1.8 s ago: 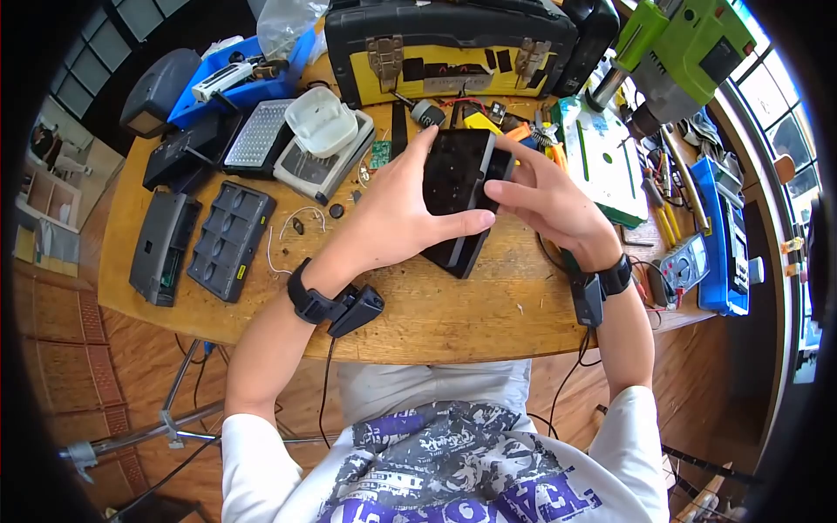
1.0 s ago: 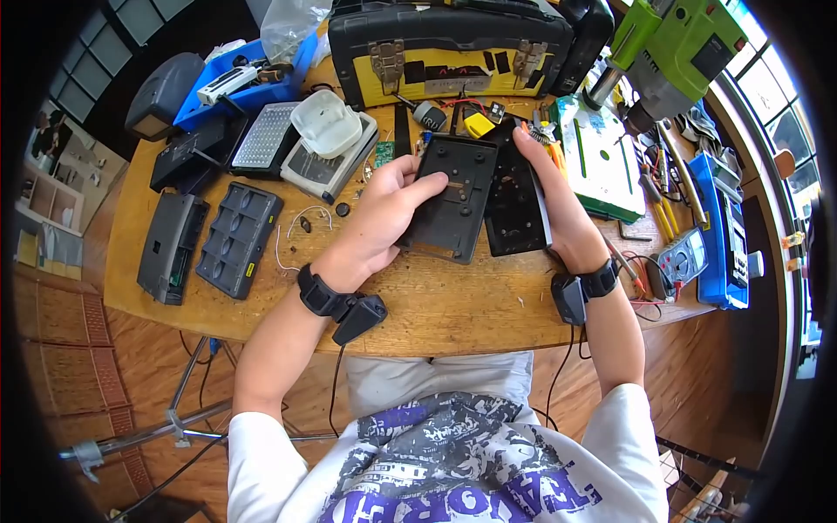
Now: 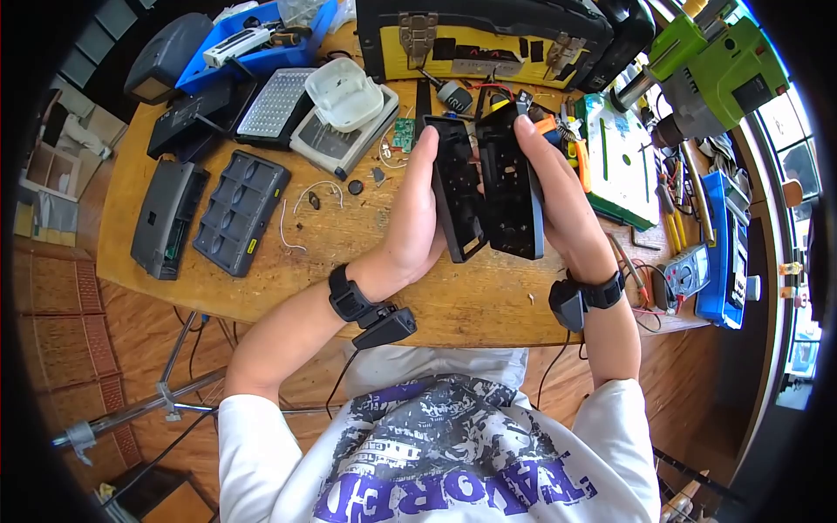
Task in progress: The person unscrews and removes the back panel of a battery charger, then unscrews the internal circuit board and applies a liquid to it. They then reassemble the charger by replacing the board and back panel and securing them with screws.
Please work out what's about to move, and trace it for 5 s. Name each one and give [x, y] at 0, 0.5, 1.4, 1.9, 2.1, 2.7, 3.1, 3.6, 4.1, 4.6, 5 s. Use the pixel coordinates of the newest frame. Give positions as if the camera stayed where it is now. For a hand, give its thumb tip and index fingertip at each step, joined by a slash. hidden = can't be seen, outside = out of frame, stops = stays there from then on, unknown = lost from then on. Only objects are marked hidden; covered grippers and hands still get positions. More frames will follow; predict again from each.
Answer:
black plastic back cover with bracket: [510, 183] [502, 190] [500, 178] [497, 179] [497, 178] [499, 177] [497, 179] [472, 161] [494, 166] [475, 235] [474, 241]
black plastic housing plate with slot: [456, 187] [478, 202] [483, 174] [480, 173] [480, 174] [479, 171] [474, 173] [444, 150] hidden hidden hidden
left hand: [429, 126]/[496, 140] [471, 152]/[497, 143] [500, 193]/[479, 125] [501, 192]/[476, 120] [504, 196]/[479, 122] [507, 208]/[486, 126] [504, 204]/[488, 129] [476, 163]/[463, 105] [479, 203]/[461, 75] [440, 267]/[468, 193] [435, 273]/[456, 203]
right hand: [516, 119]/[479, 151] [472, 175]/[502, 125] [482, 224]/[505, 116] [475, 229]/[503, 119] [476, 228]/[503, 117] [475, 236]/[506, 113] [471, 237]/[503, 116] [473, 246]/[492, 151] [505, 237]/[525, 143] [508, 270]/[517, 219] [507, 274]/[502, 208]

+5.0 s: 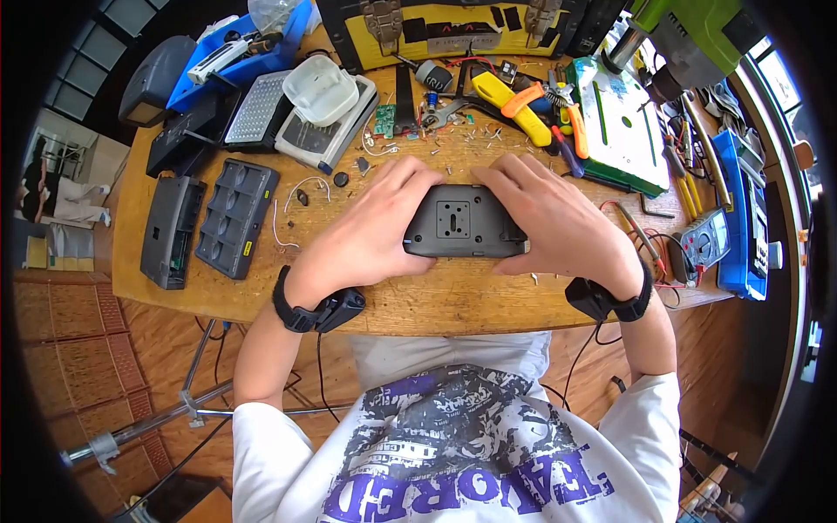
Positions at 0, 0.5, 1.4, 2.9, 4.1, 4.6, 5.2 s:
black plastic back cover with bracket: [463, 221] [459, 222] [458, 224] [452, 209] [454, 197] [449, 199] [447, 200]
left hand: [425, 258]/[439, 183] [413, 257]/[423, 183] [406, 257]/[419, 179] [391, 247]/[407, 174] [392, 237]/[400, 164] [393, 236]/[406, 164] [399, 236]/[404, 164]
right hand: [504, 253]/[489, 182] [501, 252]/[494, 188] [506, 259]/[482, 177] [517, 239]/[522, 181] [517, 228]/[521, 215] [515, 235]/[524, 217] [523, 235]/[531, 215]

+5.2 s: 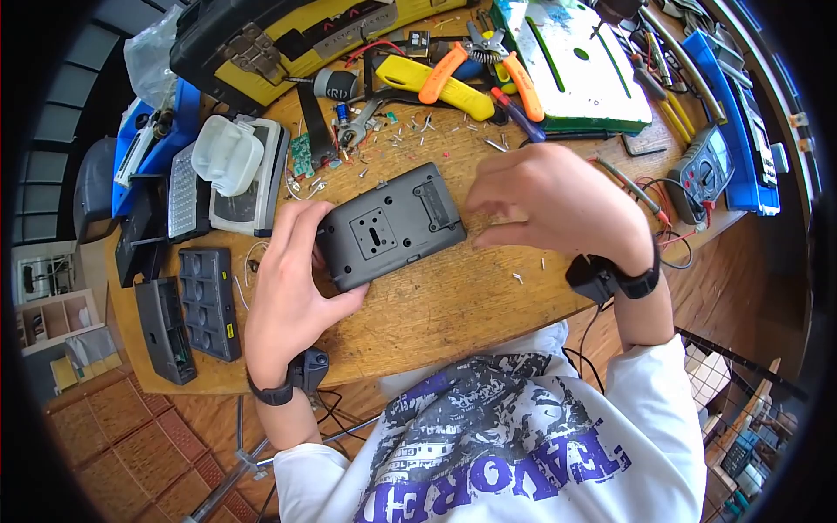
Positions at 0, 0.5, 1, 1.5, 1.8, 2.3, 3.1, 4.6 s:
green and yellow screwdriver: [501, 148] [550, 187] [508, 105] [503, 103] [475, 149] [471, 137] [472, 123] [465, 197]
small silver screw: hidden hidden hidden hidden [323, 162] [331, 162] hidden [363, 221]
left hand: [354, 283]/[329, 207] [370, 298]/[334, 221] [351, 178]/[346, 157] [341, 164]/[343, 153] [314, 176]/[320, 167] [317, 166]/[320, 148] [368, 166]/[359, 151] [361, 223]/[362, 201]
right hand: [487, 241]/[491, 214] [562, 217]/[574, 187] [525, 133]/[531, 99] [521, 120]/[527, 98] [492, 167]/[492, 138] [482, 156]/[482, 128] [491, 138]/[490, 110] [492, 207]/[465, 176]

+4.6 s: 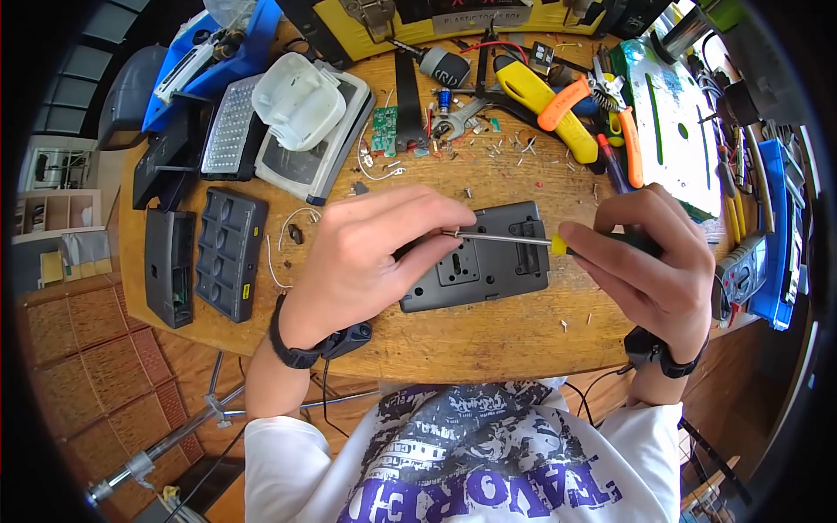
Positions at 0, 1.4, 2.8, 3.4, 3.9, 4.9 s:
black plastic back cover with bracket: [476, 259] [483, 278] [482, 258] stops
green and yellow screwdriver: [558, 243] hidden [483, 220] [519, 217] [481, 241] [499, 209]
left hand: [445, 233]/[460, 214] [489, 243]/[498, 222] [449, 299]/[462, 215] stops
right hand: [585, 265]/[580, 232] [517, 229]/[535, 196] [446, 253]/[446, 197] [509, 236]/[529, 202] [441, 263]/[503, 210] [483, 219]/[510, 175]

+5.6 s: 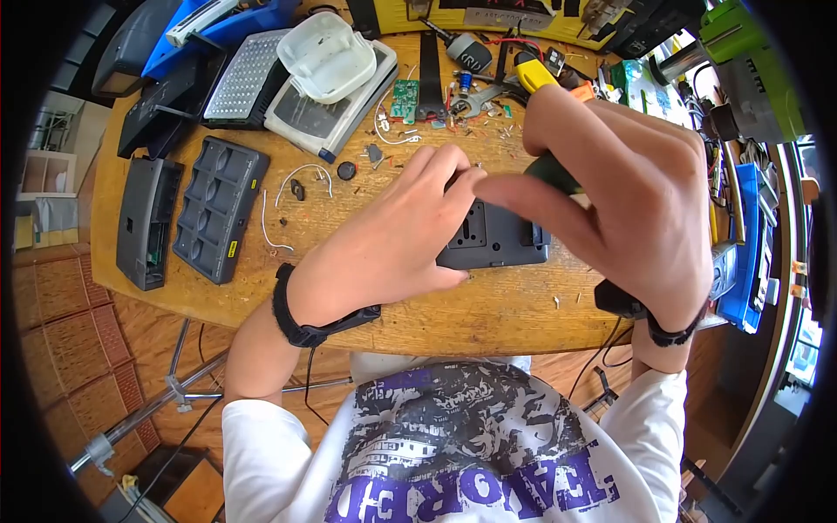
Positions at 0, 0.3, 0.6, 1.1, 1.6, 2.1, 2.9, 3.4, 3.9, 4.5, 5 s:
black plastic back cover with bracket: [488, 228] [488, 227] [488, 226] [492, 223] [471, 168] [480, 140] [495, 133] [488, 201] [497, 208] [476, 127] [463, 136]
green and yellow screwdriver: [543, 174] [548, 172] [533, 184] [555, 184] [643, 101] [644, 80] [659, 116] [637, 99] [633, 97] [626, 151] [564, 157]
small silver screw: hidden hidden hidden hidden hidden [497, 153] hidden hidden hidden [510, 142] [504, 149]
left hand: [457, 259]/[476, 179] [455, 259]/[475, 178] [456, 262]/[478, 175] [459, 265]/[484, 174] [451, 232]/[470, 111] [455, 149]/[479, 148] [469, 170]/[477, 150] [469, 242]/[494, 171] [468, 258]/[502, 179] [425, 121]/[479, 117] [425, 113]/[486, 128]
right hand: [553, 169]/[549, 141] [523, 171]/[548, 142] [529, 162]/[557, 146] [555, 156]/[578, 140] [679, 85]/[685, 92] [714, 36]/[700, 48] [751, 77]/[734, 92] [742, 97]/[731, 108] [742, 101]/[731, 116] [590, 140]/[591, 123] [519, 154]/[529, 137]

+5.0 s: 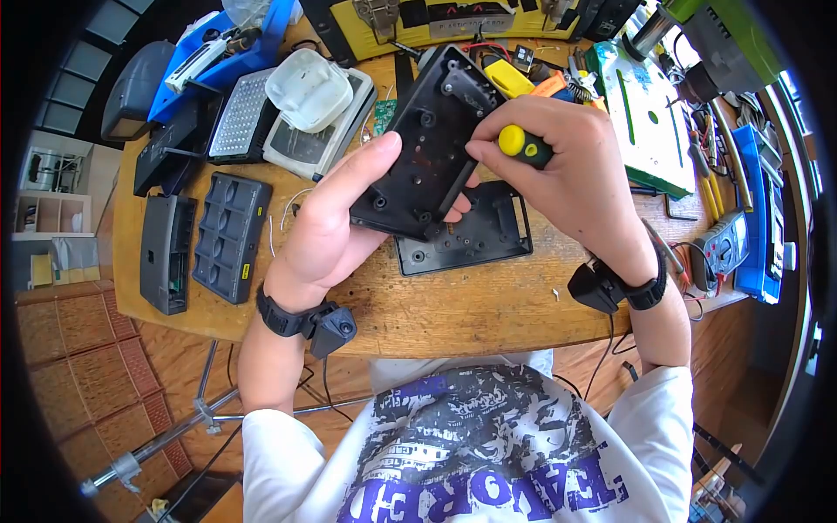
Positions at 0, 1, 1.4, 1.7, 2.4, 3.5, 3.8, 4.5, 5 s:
black plastic back cover with bracket: [425, 144] [387, 117] [379, 121] [381, 124] [369, 136] [381, 148] [374, 149] [281, 128] [320, 122]
black plastic housing plate with slot: [467, 231] [467, 231] [467, 231] [467, 231] [467, 231] [462, 224] [462, 224] [566, 92] [559, 95]
green and yellow screwdriver: [526, 146] [500, 202] [512, 183] [518, 196] [517, 196] [508, 201] [499, 204] [561, 184] [551, 186]
left hand: [381, 130]/[451, 134] [325, 104]/[412, 100] [320, 103]/[406, 95] [323, 105]/[404, 97] [314, 93]/[395, 74] [327, 120]/[377, 82] [322, 110]/[378, 94] [181, 115]/[274, 39] [235, 111]/[346, 66]
right hand: [481, 151]/[489, 134] [509, 198]/[475, 191] [500, 191]/[484, 161] [482, 209]/[485, 189] [507, 205]/[478, 185] [479, 210]/[470, 193] [476, 213]/[467, 192] [564, 109]/[546, 108] [558, 93]/[512, 92]

